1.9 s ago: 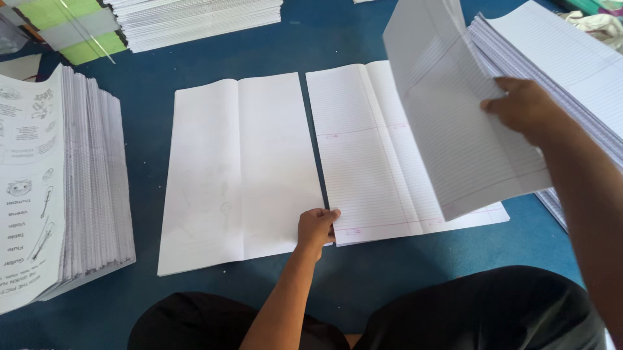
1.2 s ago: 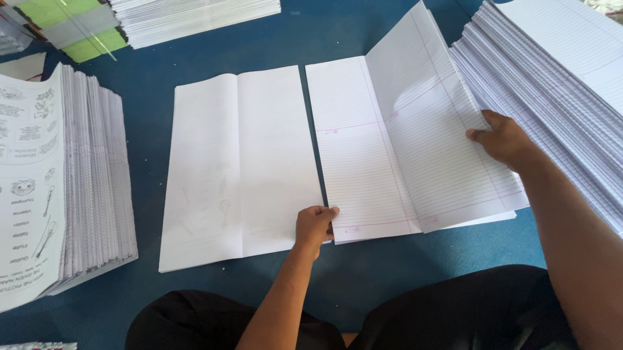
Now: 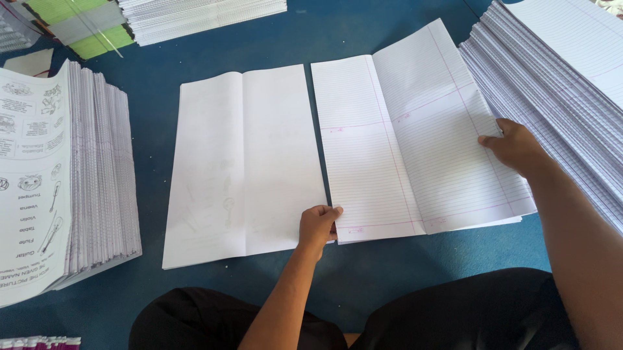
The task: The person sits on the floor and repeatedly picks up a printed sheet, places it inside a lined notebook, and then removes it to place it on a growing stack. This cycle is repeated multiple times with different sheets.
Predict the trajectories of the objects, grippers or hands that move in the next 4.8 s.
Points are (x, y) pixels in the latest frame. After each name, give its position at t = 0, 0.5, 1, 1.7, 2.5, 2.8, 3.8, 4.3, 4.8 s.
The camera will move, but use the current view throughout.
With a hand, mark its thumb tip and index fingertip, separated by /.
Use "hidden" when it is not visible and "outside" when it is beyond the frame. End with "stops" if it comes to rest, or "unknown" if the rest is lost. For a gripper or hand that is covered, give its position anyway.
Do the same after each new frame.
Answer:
folded bundle of lined pages: (450, 131) (447, 136) (466, 142) hidden hidden hidden hidden hidden hidden
lined sheet with pink margins: (370, 149) (372, 135) (415, 124) (428, 137) (425, 139) (427, 137) (426, 126) (381, 121) (328, 136)
left hand: (340, 209)/(341, 215) (381, 179)/(386, 182) (446, 176)/(450, 181) (437, 185)/(438, 188) (390, 190)/(397, 195) (394, 188)/(397, 190) (393, 188)/(396, 193) (338, 172)/(347, 177) (294, 189)/(301, 190)
right hand: (479, 139)/(497, 127) (475, 142)/(488, 132) (466, 143)/(472, 139) (458, 154)/(468, 148) (454, 155)/(462, 150) (451, 153)/(469, 148) (454, 157)/(460, 149) (405, 146)/(405, 135) (351, 172)/(354, 165)

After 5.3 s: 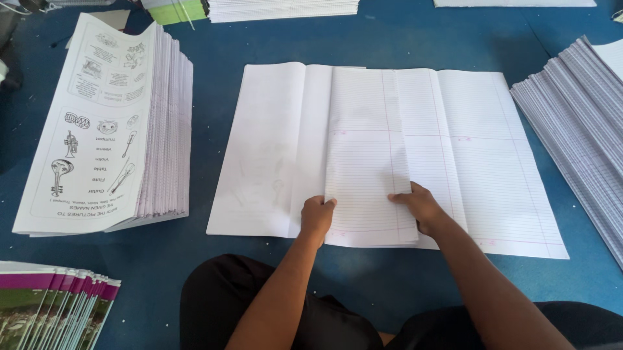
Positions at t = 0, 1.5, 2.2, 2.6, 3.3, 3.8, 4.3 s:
lined sheet with pink margins: (368, 154) (373, 151) (374, 151) (373, 151) (371, 151) (373, 150) (364, 139)
left hand: (334, 201)/(333, 205) (242, 186)/(236, 181) (230, 201)/(219, 199) (228, 198)/(220, 200) (216, 193)/(214, 194) (239, 190)/(229, 190) (267, 168)/(262, 175)
right hand: (389, 195)/(391, 189) (394, 198)/(397, 193) (396, 198)/(398, 193) (394, 198)/(396, 193) (392, 197)/(395, 192) (395, 197)/(399, 192) (388, 183)/(388, 176)

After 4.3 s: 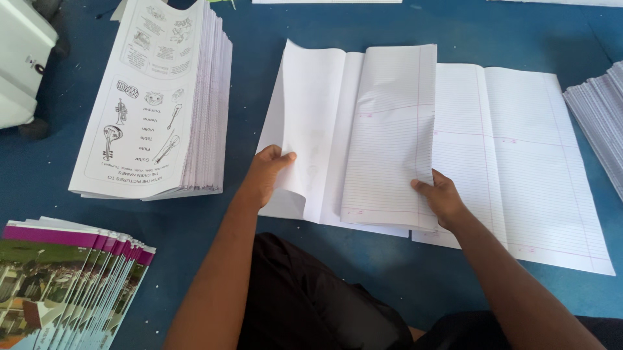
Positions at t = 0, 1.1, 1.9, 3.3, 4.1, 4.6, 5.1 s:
lined sheet with pink margins: (393, 134) (391, 167) (394, 181) hidden hidden hidden hidden
sheet printed with musical instruments: (319, 131) (367, 116) (373, 130) (370, 143) (370, 137) (372, 140) (373, 131)
left hand: (294, 155)/(287, 162) (357, 175)/(359, 176) (374, 183)/(373, 187) (331, 185)/(330, 186) (337, 178)/(339, 179) (341, 185)/(340, 186) (339, 184)/(341, 186)
right hand: (413, 181)/(413, 174) (392, 189)/(390, 182) (393, 190)/(394, 183) (393, 190)/(392, 187) (392, 178)/(396, 183) (400, 177)/(394, 183) (398, 182)/(397, 169)

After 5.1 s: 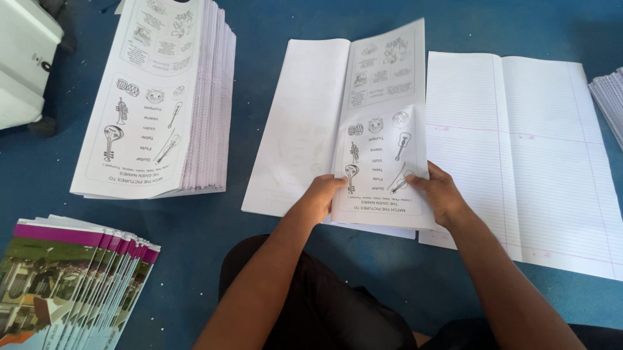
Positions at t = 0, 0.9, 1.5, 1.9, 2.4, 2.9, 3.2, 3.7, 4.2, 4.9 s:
sheet printed with musical instruments: (383, 124) (381, 90) (408, 86) (416, 73) (423, 79) (422, 69) (412, 79) (401, 75) (404, 81) (397, 81)
left hand: (347, 178)/(349, 180) (335, 71)/(342, 72) (370, 67)/(375, 60) (368, 72)/(375, 58) (363, 133)/(365, 129) (359, 119)/(363, 115) (357, 152)/(356, 139) (348, 152)/(348, 144) (350, 152)/(353, 147) (348, 158)/(351, 151)
right hand: (407, 177)/(406, 164) (415, 163)/(410, 148) (429, 131)/(438, 112) (428, 113)/(441, 91) (425, 130)/(435, 112) (432, 110)/(435, 100) (421, 132)/(422, 120) (415, 126)/(420, 112) (407, 146)/(411, 132) (401, 156)/(402, 147)

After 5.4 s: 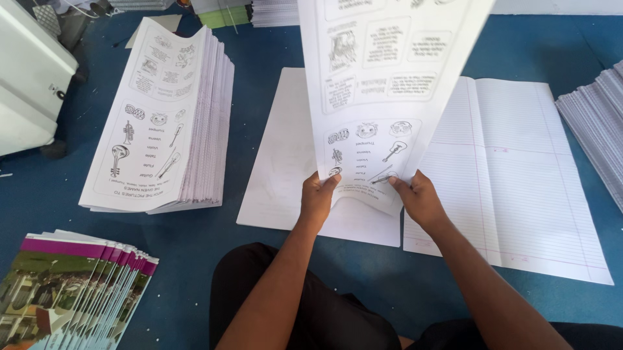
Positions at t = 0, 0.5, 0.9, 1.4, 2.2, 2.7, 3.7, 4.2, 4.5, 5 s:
sheet printed with musical instruments: (378, 102) (371, 108) (372, 123) (367, 150) (366, 148) (317, 112) (154, 97) (160, 112) stops
left hand: (340, 174)/(344, 168) (339, 177)/(342, 169) (339, 185)/(339, 178) (338, 187)/(340, 189) (339, 182)/(343, 186) (295, 147)/(299, 153) (152, 130)/(163, 131) (159, 145)/(147, 152) (159, 147)/(147, 150) (164, 151)/(143, 140)
right hand: (392, 179)/(390, 174) (391, 182)/(387, 176) (388, 194)/(386, 188) (390, 202)/(387, 198) (392, 201)/(396, 182) (355, 167)/(358, 141) (226, 145)/(231, 119) (219, 160)/(231, 141) (227, 154)/(230, 138) (234, 158)/(243, 137)

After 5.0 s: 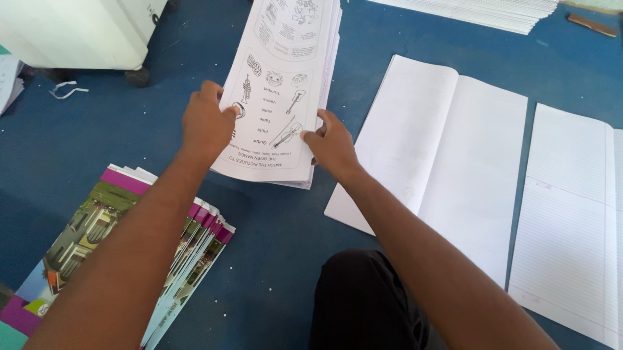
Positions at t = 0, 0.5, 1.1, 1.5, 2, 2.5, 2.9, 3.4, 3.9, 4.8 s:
lined sheet with pink margins: (594, 220) (594, 220) (594, 220) (594, 220) (594, 220) (594, 220) (594, 220) (589, 227) (589, 227) (579, 228)
left hand: (236, 107)/(218, 90) (235, 103)/(223, 101) (294, 103)/(286, 67) (393, 162)/(396, 143) (444, 213)/(438, 207) (456, 247)/(444, 236) (449, 251)/(445, 234) (456, 262)/(468, 251) (454, 254)/(450, 242) (449, 231)/(441, 241)
right hand: (305, 135)/(317, 115) (291, 136)/(325, 118) (344, 133)/(356, 133) (393, 164)/(397, 158) (462, 224)/(470, 223) (476, 260)/(483, 252) (471, 249)/(481, 250) (467, 251)/(471, 256) (478, 256)/(479, 259) (520, 236)/(527, 242)

